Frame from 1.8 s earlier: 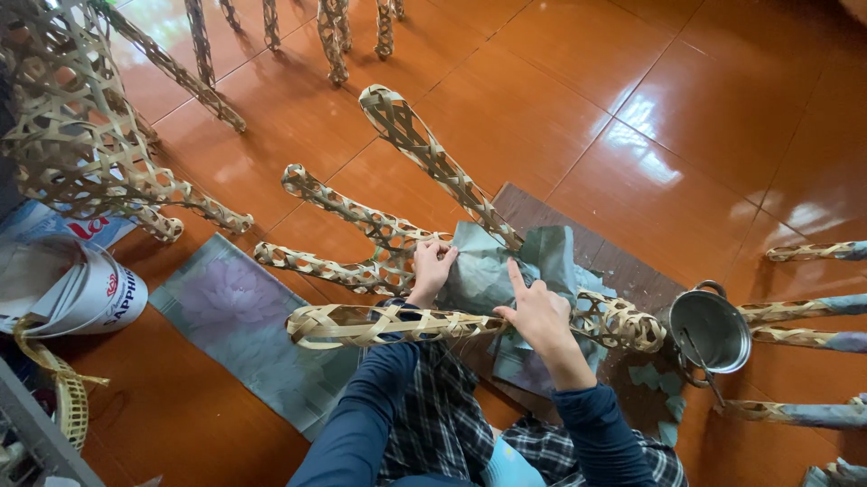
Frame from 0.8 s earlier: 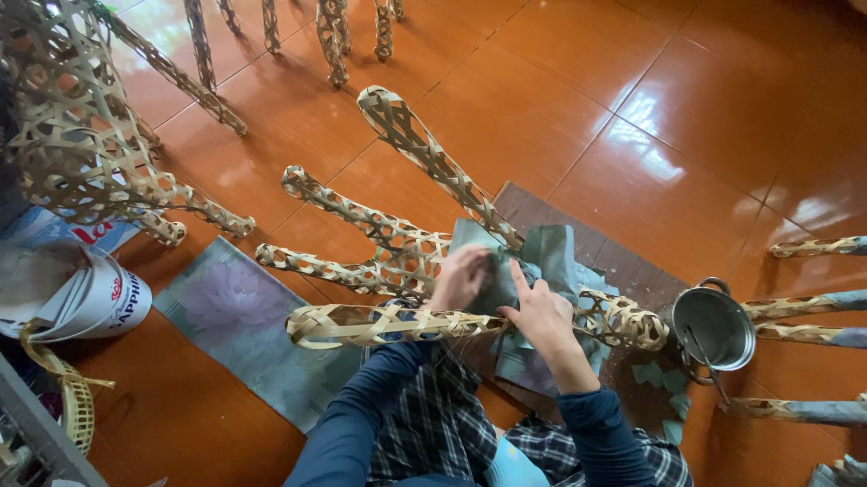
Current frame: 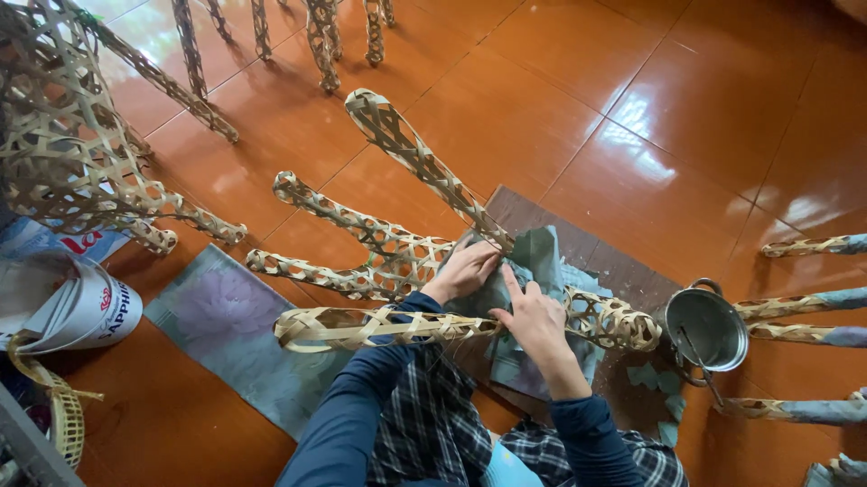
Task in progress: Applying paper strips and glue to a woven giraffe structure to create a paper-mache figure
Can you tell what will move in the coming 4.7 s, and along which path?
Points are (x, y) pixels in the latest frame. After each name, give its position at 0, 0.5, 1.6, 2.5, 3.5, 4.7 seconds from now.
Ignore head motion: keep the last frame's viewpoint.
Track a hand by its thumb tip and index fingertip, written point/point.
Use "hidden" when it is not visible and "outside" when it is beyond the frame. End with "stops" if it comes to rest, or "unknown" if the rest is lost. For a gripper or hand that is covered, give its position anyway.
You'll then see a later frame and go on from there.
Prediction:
left hand: (495, 258)/(501, 258) (497, 255)/(495, 261) (496, 250)/(499, 255) (493, 250)/(487, 260) (482, 251)/(480, 252) (478, 250)/(476, 251)
right hand: (493, 312)/(507, 264) (492, 311)/(507, 264) (493, 309)/(508, 262) (494, 308)/(508, 262) (493, 308)/(511, 261) (501, 293)/(527, 259)

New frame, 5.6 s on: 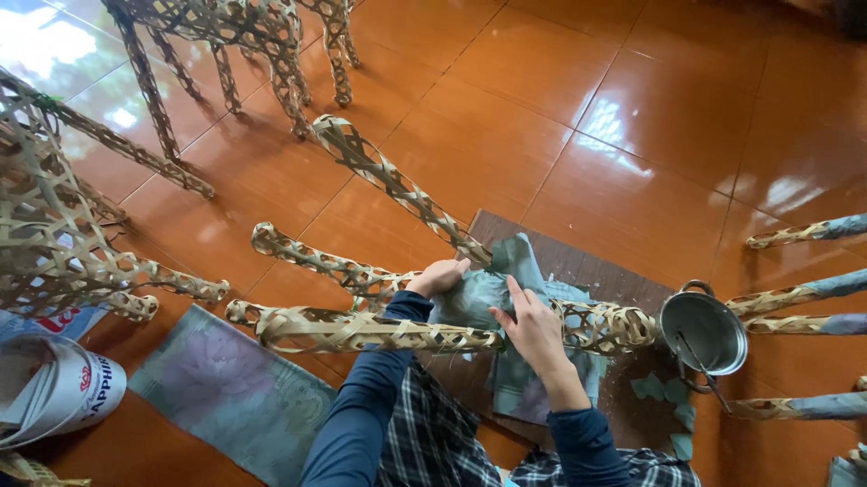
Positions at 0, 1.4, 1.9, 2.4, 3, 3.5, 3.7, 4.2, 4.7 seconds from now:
left hand: (463, 271)/(461, 273) (317, 222)/(293, 208) (237, 175)/(194, 160) (178, 174)/(159, 136) (416, 301)/(412, 284) (417, 307)/(411, 287) (416, 305)/(410, 287) (408, 305)/(403, 292) (408, 307)/(404, 293)
right hand: (488, 310)/(508, 273) (487, 303)/(504, 273) (488, 300)/(505, 272) (487, 298)/(507, 268) (488, 291)/(504, 263) stops

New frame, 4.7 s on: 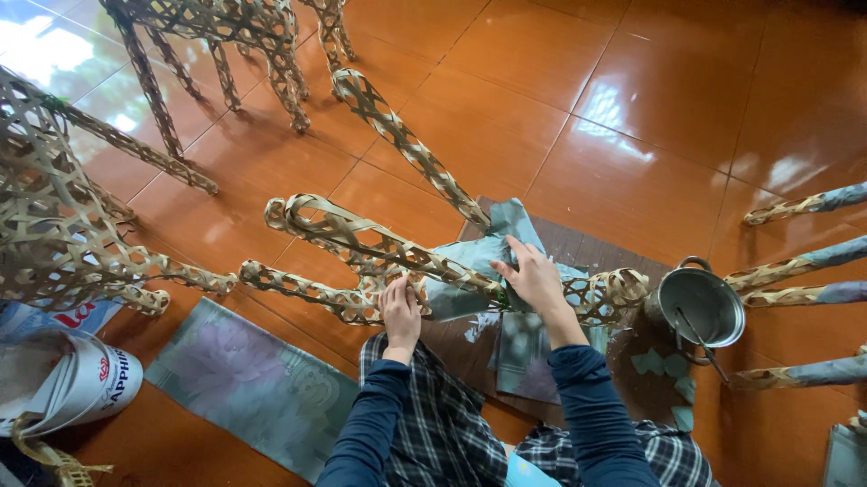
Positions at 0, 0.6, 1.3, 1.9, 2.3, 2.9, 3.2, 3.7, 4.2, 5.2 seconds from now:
left hand: (412, 284)/(407, 270) (412, 282)/(405, 268) (417, 283)/(407, 267) (415, 285)/(412, 269) (413, 289)/(412, 269) (413, 304)/(414, 289) (416, 307)/(413, 295) (419, 307)/(414, 297) (417, 303)/(416, 296) (414, 303)/(406, 282)

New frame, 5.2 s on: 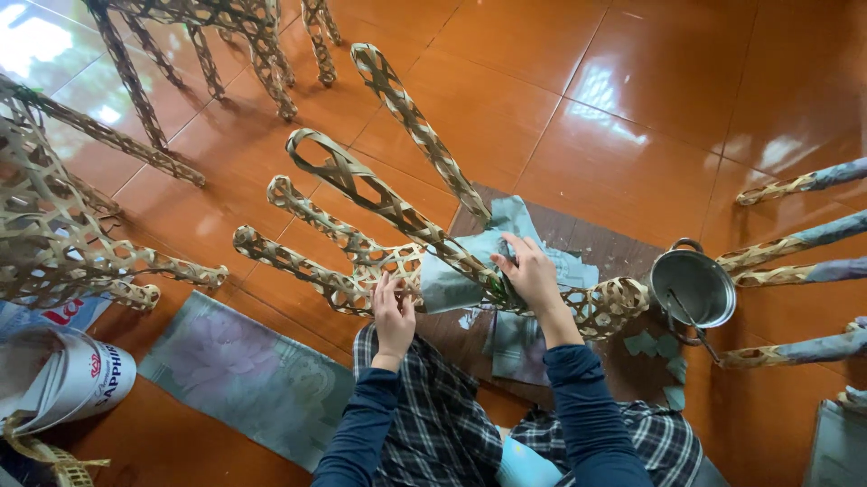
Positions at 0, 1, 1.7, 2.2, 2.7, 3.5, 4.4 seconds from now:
woven bamboo giraffe frame: (423, 271) (431, 260) (425, 263) (426, 267) (449, 262) (448, 282) (444, 285)
grey-green pasted paper piece: (477, 257) (483, 241) (477, 248) (480, 254) (508, 272) (519, 306) (499, 305)
left hand: (410, 297)/(401, 276) (456, 289)/(455, 261) (496, 325)/(485, 292) (441, 281)/(439, 273) (502, 265)/(470, 269) (516, 293)/(517, 276) (523, 288)/(506, 283)
right hand: (489, 255)/(500, 234) (496, 244)/(505, 223) (491, 241)/(499, 221) (490, 263)/(496, 241) (515, 302)/(514, 277) (556, 263)/(555, 268) (509, 308)/(525, 278)

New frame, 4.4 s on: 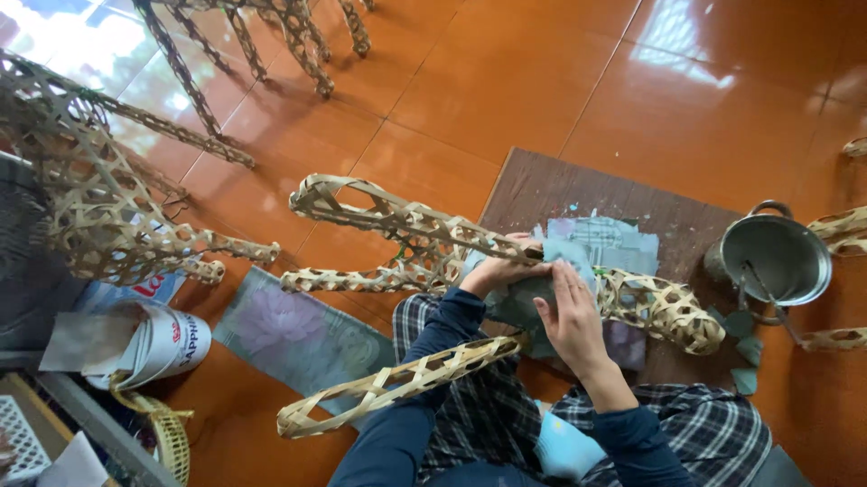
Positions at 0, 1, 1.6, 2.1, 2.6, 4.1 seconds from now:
woven bamboo giraffe frame: (467, 271) (480, 271) (480, 270) (401, 289) (402, 343) (411, 349)
grey-green pasted paper piece: (526, 291) (538, 298) (531, 285) (441, 274) (442, 342) (443, 350)
left hand: (555, 271)/(537, 265) (552, 272)/(561, 242) (517, 231)/(527, 207) (362, 243)/(383, 209) (365, 304)/(390, 261) (406, 299)/(405, 256)
right hand: (533, 296)/(551, 264) (558, 256)/(547, 261) (682, 332)/(670, 312) (572, 356)/(563, 341) (517, 373)/(540, 357) (515, 366)/(513, 360)

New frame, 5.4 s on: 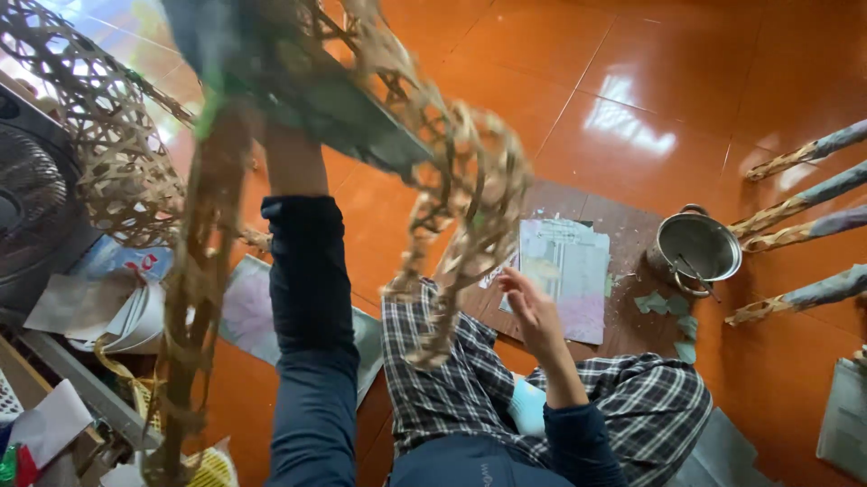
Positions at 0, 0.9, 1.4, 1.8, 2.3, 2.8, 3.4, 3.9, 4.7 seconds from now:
woven bamboo giraffe frame: (325, 108) (460, 182) (452, 137) stops
grey-green pasted paper piece: (278, 68) (434, 175) (428, 129) stops
grey and purple printed paper sheet: (562, 287) (562, 287) (562, 287) (562, 287) (562, 287) (562, 287) (562, 287) (553, 291) (552, 306)
left hand: (362, 172)/(340, 154) (397, 229)/(415, 235) (415, 227)/(426, 228) (467, 267)/(465, 279) (514, 323)/(513, 324) (515, 328)/(512, 330) (516, 334)/(512, 335) (509, 307)/(503, 299) (519, 299)/(514, 300)
right hand: (504, 291)/(498, 269) (536, 278)/(529, 264) (512, 265)/(516, 260) (555, 308)/(557, 312) (517, 336)/(522, 307) (610, 267)/(618, 262) (572, 298)/(568, 297) (525, 332)/(529, 307) (524, 313)/(522, 307)

